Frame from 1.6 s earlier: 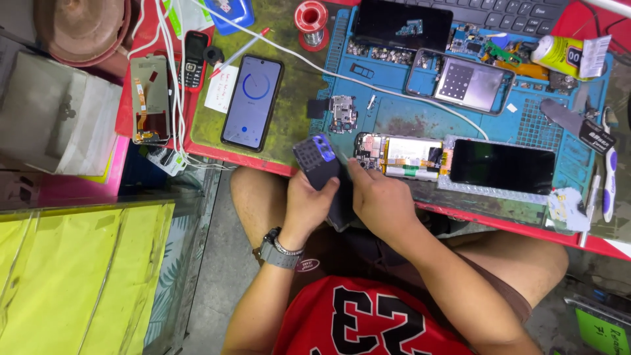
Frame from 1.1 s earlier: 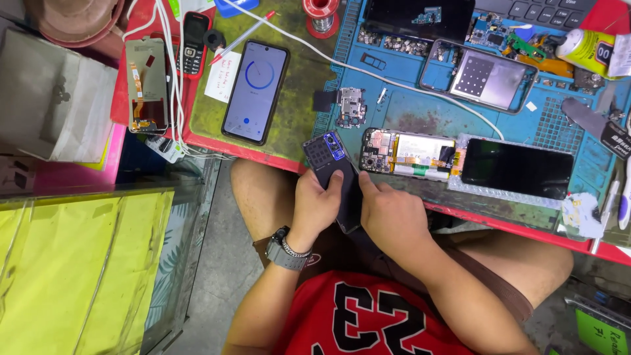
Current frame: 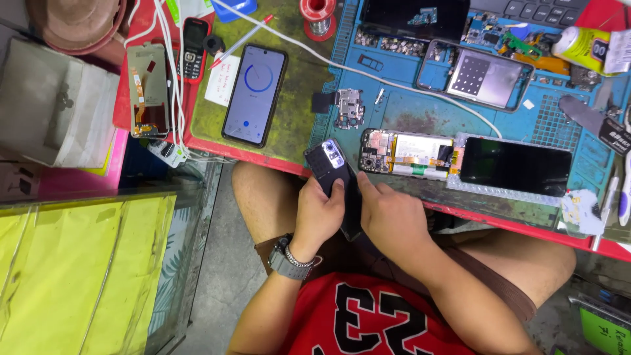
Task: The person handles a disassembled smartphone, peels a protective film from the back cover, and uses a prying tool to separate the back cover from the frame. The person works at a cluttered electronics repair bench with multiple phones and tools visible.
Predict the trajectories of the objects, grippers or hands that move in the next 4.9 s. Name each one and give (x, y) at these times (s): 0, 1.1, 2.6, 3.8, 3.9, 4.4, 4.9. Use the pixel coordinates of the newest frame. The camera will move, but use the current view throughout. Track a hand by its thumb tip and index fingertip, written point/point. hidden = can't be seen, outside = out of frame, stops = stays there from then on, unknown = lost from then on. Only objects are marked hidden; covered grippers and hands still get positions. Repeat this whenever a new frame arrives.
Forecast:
thin metal prying tool: (358, 175) (361, 183) (356, 181) (352, 164) (350, 161) (354, 175) (352, 159)
right hand: (368, 199)/(359, 179) (370, 205)/(363, 184) (367, 200)/(358, 184) (361, 190)/(352, 169) (357, 185)/(349, 164) (363, 200)/(357, 178) (362, 186)/(355, 160)

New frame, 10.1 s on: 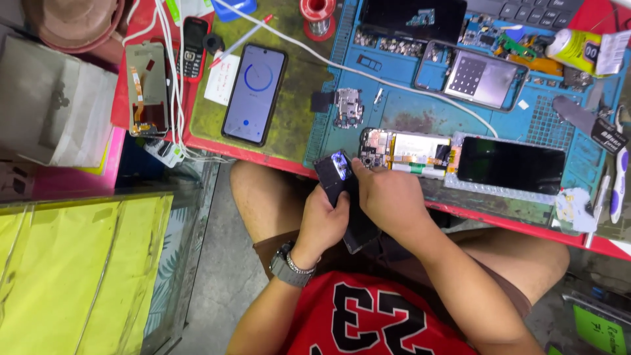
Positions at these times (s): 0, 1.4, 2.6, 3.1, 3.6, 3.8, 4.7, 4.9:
dark phone back cover with blue camera module: (346, 200) (306, 184) (307, 185) (309, 189) (307, 187) (307, 188) (301, 172) (301, 175)
thin metal prying tool: (352, 161) (362, 182) (361, 181) (360, 182) (358, 177) (357, 172) (358, 173) (355, 164)
left hand: (345, 192)/(346, 190) (345, 180)/(345, 171) (351, 192)/(338, 173) (343, 183)/(348, 170) (343, 183)/(346, 170) (342, 185)/(347, 171) (334, 183)/(345, 172) (334, 186)/(344, 174)
right hand: (364, 181)/(354, 168) (373, 203)/(364, 186) (371, 198)/(360, 181) (372, 203)/(361, 186) (370, 195)/(357, 178) (369, 193)/(359, 174) (369, 192)/(357, 177) (368, 183)/(356, 167)

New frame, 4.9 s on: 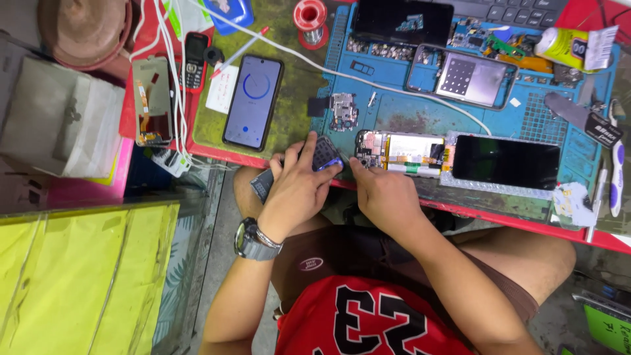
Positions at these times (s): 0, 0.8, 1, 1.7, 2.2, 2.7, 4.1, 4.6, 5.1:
thin metal prying tool: (349, 161) (351, 174) (348, 169) (347, 168) (349, 162) (347, 170) (347, 170) (343, 160) (343, 168)
right hand: (362, 179)/(351, 164) (363, 190)/(352, 178) (358, 186)/(347, 172) (356, 188)/(348, 172) (359, 189)/(351, 167) (354, 183)/(348, 177) (355, 191)/(348, 173) (351, 183)/(343, 162) (353, 186)/(345, 171)

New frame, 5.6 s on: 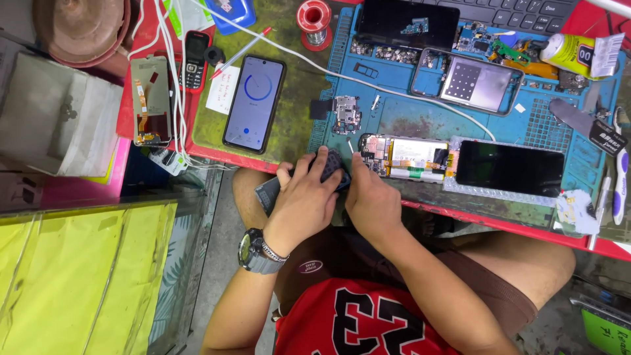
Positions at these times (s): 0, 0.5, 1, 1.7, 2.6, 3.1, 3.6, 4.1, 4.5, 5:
dark phone back cover with blue camera module: (302, 184) (300, 183) (300, 184) (302, 185) (302, 183) (299, 155) (299, 155) (298, 148) stops
thin metal prying tool: (354, 154) (343, 161) (345, 167) (348, 160) (345, 156) (363, 183) (358, 179) (353, 179) (350, 162) (353, 180)
left hand: (332, 196)/(339, 175) (332, 195)/(337, 175) (332, 196)/(339, 175) (333, 196)/(340, 175) (333, 201)/(338, 174) (328, 190)/(335, 188) (330, 186)/(343, 178) stops
right hand: (354, 182)/(350, 159) (353, 184)/(344, 166) (355, 189)/(347, 170) (356, 184)/(350, 163) (352, 178)/(346, 158) (375, 203)/(365, 190) (370, 198)/(359, 182) (367, 196)/(356, 182) (363, 187)/(353, 171) (367, 198)/(357, 184)

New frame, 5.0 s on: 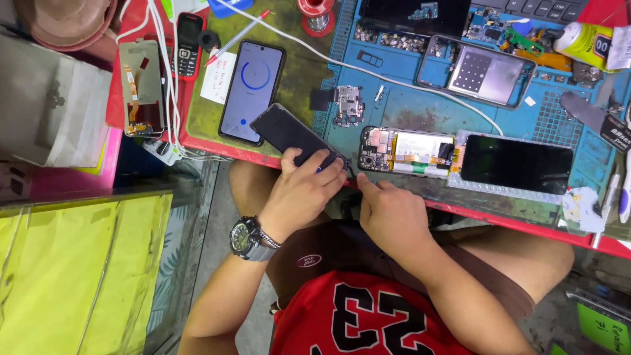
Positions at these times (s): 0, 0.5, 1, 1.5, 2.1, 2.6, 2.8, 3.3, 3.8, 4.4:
thin metal prying tool: (355, 177) (360, 173) (352, 171) (353, 170) (353, 179) (354, 184) (353, 179) (355, 182) (351, 173) (349, 160)
right hand: (369, 195)/(358, 180) (371, 194)/(361, 179) (366, 194)/(357, 175) (365, 185)/(356, 175) (366, 196)/(356, 179) (370, 202)/(359, 185) (365, 199)/(357, 179) (369, 201)/(359, 184) (365, 191)/(356, 174) (361, 183)/(352, 169)

